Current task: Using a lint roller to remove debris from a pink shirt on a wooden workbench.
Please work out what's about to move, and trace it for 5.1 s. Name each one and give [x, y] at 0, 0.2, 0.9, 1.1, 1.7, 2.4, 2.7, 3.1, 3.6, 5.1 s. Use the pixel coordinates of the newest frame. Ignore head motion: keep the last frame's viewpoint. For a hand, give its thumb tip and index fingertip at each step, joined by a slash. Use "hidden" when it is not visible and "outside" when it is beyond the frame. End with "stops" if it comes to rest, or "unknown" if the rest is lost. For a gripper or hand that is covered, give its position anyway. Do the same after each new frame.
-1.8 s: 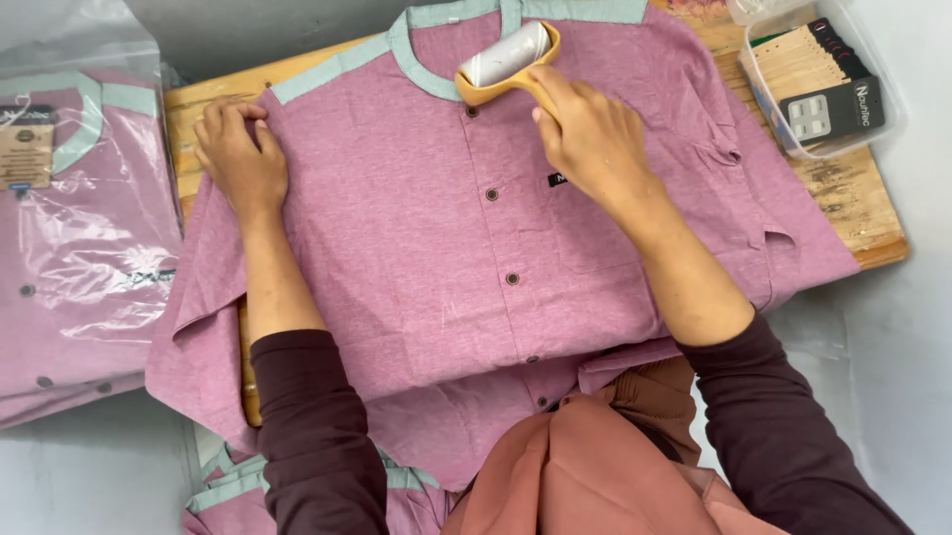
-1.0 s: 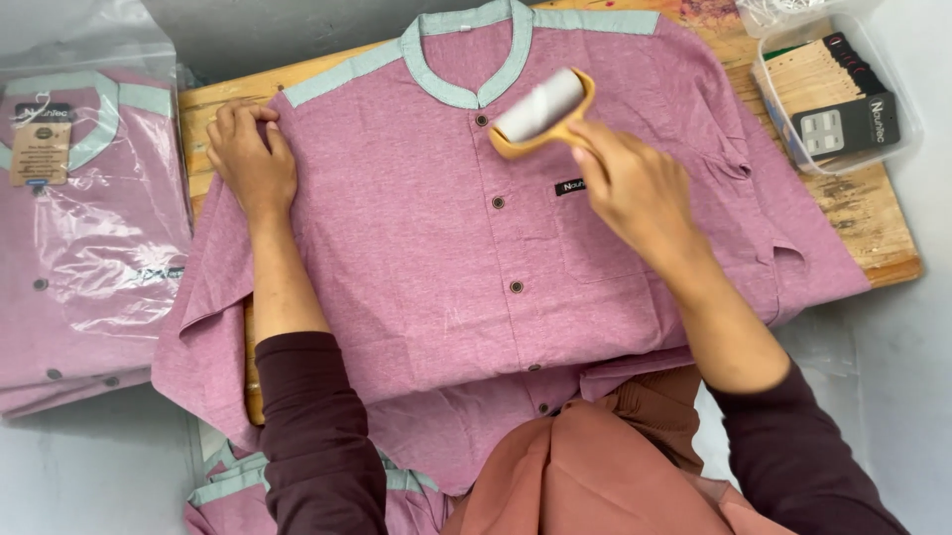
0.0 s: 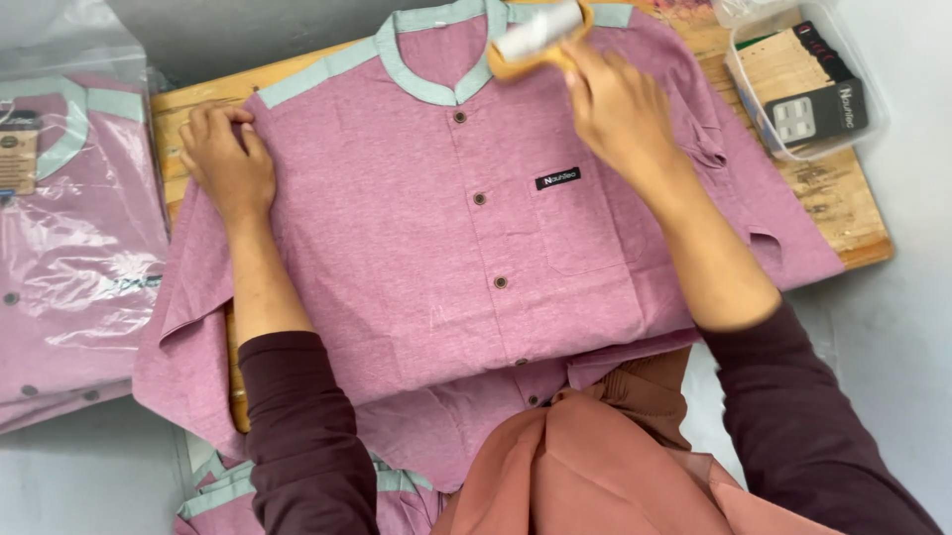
yellow lint roller: [544, 46] [626, 157] [584, 230] [722, 248] [303, 331] [289, 316] [475, 267] [311, 218] [404, 218] [593, 177]
pink shirt with grey collar: [486, 232] [486, 232] [486, 232] [486, 232] [503, 227] [506, 228] [493, 237] stops
left hand: [244, 132]/[246, 124] [243, 134]/[242, 124] [239, 439]/[235, 426] [271, 450]/[263, 444] [299, 418]/[266, 426] [294, 415]/[283, 407] [214, 390]/[218, 379] [229, 183]/[210, 173] [224, 165]/[204, 171] [218, 162]/[204, 168]
right hand: [576, 70]/[561, 44] [664, 194]/[648, 156] [644, 249]/[615, 227] [769, 255]/[741, 230] [339, 329]/[327, 324] [333, 316]/[318, 307] [506, 268]/[485, 249] [361, 242]/[332, 211] [443, 232]/[416, 202] [630, 206]/[605, 166]

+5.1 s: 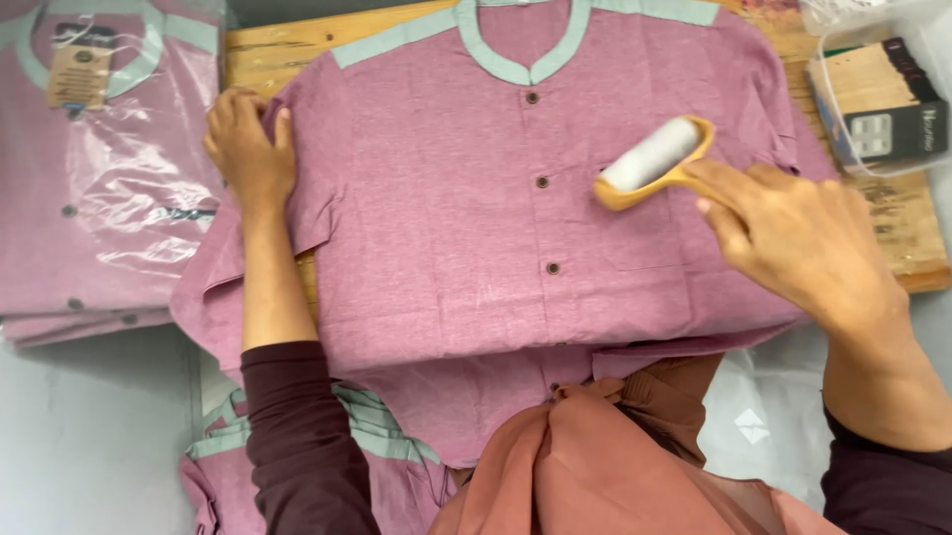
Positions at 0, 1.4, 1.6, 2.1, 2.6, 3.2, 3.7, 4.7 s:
yellow lint roller: [665, 171] [741, 60] [836, 207] [691, 231] [692, 283] [438, 275] [391, 185] [634, 169]
left hand: [282, 111]/[268, 115] [282, 114]/[267, 116] [272, 116]/[259, 118] [342, 243]/[316, 220] [321, 370]/[295, 373] [329, 358]/[316, 353] [328, 357]/[327, 345] [327, 359]/[324, 350]
right hand: [700, 204]/[678, 162] [724, 106]/[714, 71] [816, 270]/[811, 227] [690, 259]/[673, 238] [728, 294]/[710, 270] [477, 271]/[466, 268] [418, 184]/[398, 177] [660, 184]/[637, 169]

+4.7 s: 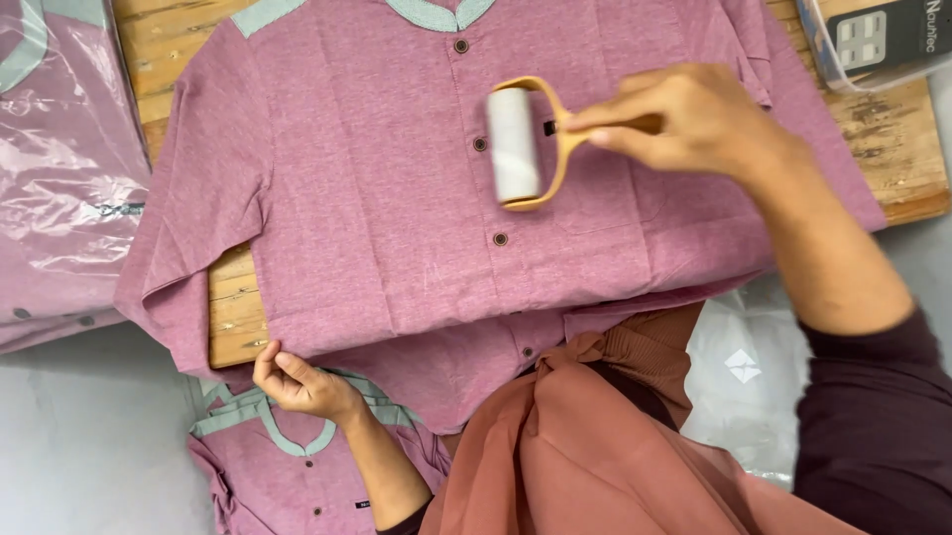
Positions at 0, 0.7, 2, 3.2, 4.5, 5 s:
yellow lint roller: [541, 143] [484, 58] outside outside outside outside
pink shirt with grey collar: [488, 186] [486, 187] [483, 194] [475, 141] [474, 110] [466, 117]
left hand: [275, 357]/[274, 346] [275, 359]/[273, 348] [293, 366]/[299, 366] [146, 31]/[163, 48] [197, 36]/[193, 55] [205, 37]/[197, 50]
right hand: [600, 144]/[574, 127] [533, 59]/[517, 39] [801, 229]/[790, 212] outside [672, 101]/[729, 14] [881, 53]/outside

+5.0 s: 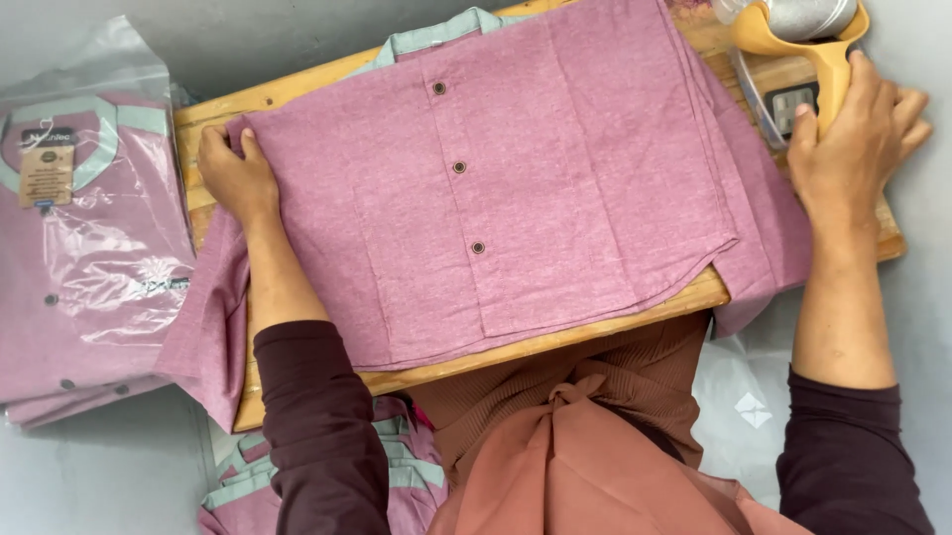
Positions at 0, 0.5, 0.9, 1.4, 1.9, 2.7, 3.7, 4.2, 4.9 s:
yellow lint roller: [820, 48] [556, 146] [473, 69] [583, 173] [526, 111] [556, 52] [658, 89] [656, 115] [637, 203]
right hand: [801, 110]/[855, 58] [590, 174]/[578, 138] [505, 95]/[499, 62] [625, 210]/[611, 167] [557, 138]/[546, 99] [590, 76]/[583, 28] [673, 133]/[668, 90] [675, 154]/[664, 119] [680, 249]/[663, 207]

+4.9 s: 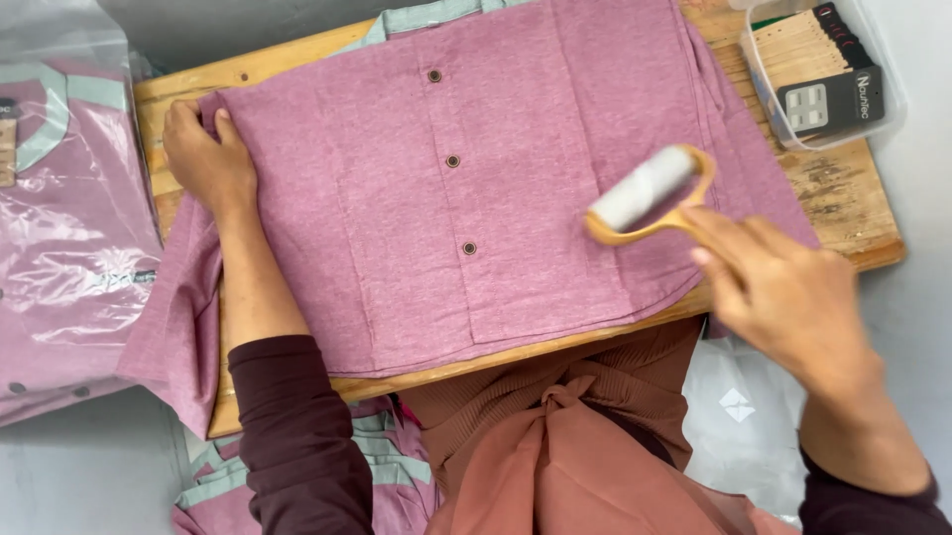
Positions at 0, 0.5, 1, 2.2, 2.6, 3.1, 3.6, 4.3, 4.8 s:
yellow lint roller: [660, 208] [469, 42] [536, 154] [442, 33] [616, 201] [481, 203] [685, 269] [751, 233] [495, 131]
right hand: [696, 255]/[679, 210] [497, 71]/[486, 32] [570, 185]/[553, 141] [486, 46]/[478, 27] [666, 246]/[648, 201] [521, 214]/[501, 196] [741, 286]/[715, 259] [813, 253]/[792, 218] [531, 134]/[514, 118]

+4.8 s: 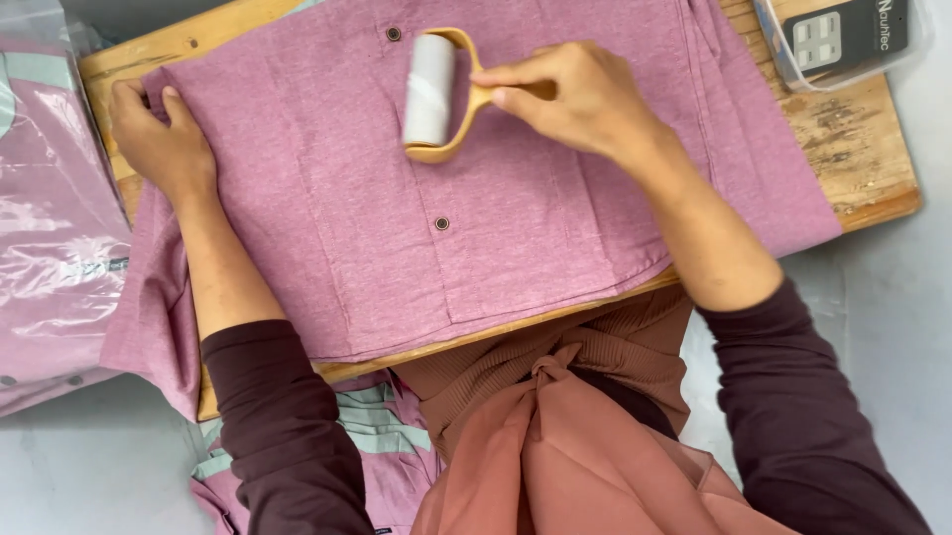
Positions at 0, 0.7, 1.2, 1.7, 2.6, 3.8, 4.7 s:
yellow lint roller: [455, 95] [592, 44] [628, 84] [508, 210] [374, 141] [252, 183] [260, 274]
left hand: [164, 92]/[155, 99] [167, 95]/[155, 100] [161, 93]/[155, 106] [183, 150]/[104, 113] [258, 309]/[234, 288] [251, 320]/[243, 305] [176, 311]/[141, 299]
right hand: [495, 97]/[476, 78] [625, 57]/[614, 34] [665, 119]/[659, 85] [568, 248]/[533, 206] [418, 137]/[392, 122] [293, 187]/[264, 166] [304, 282]/[285, 270]

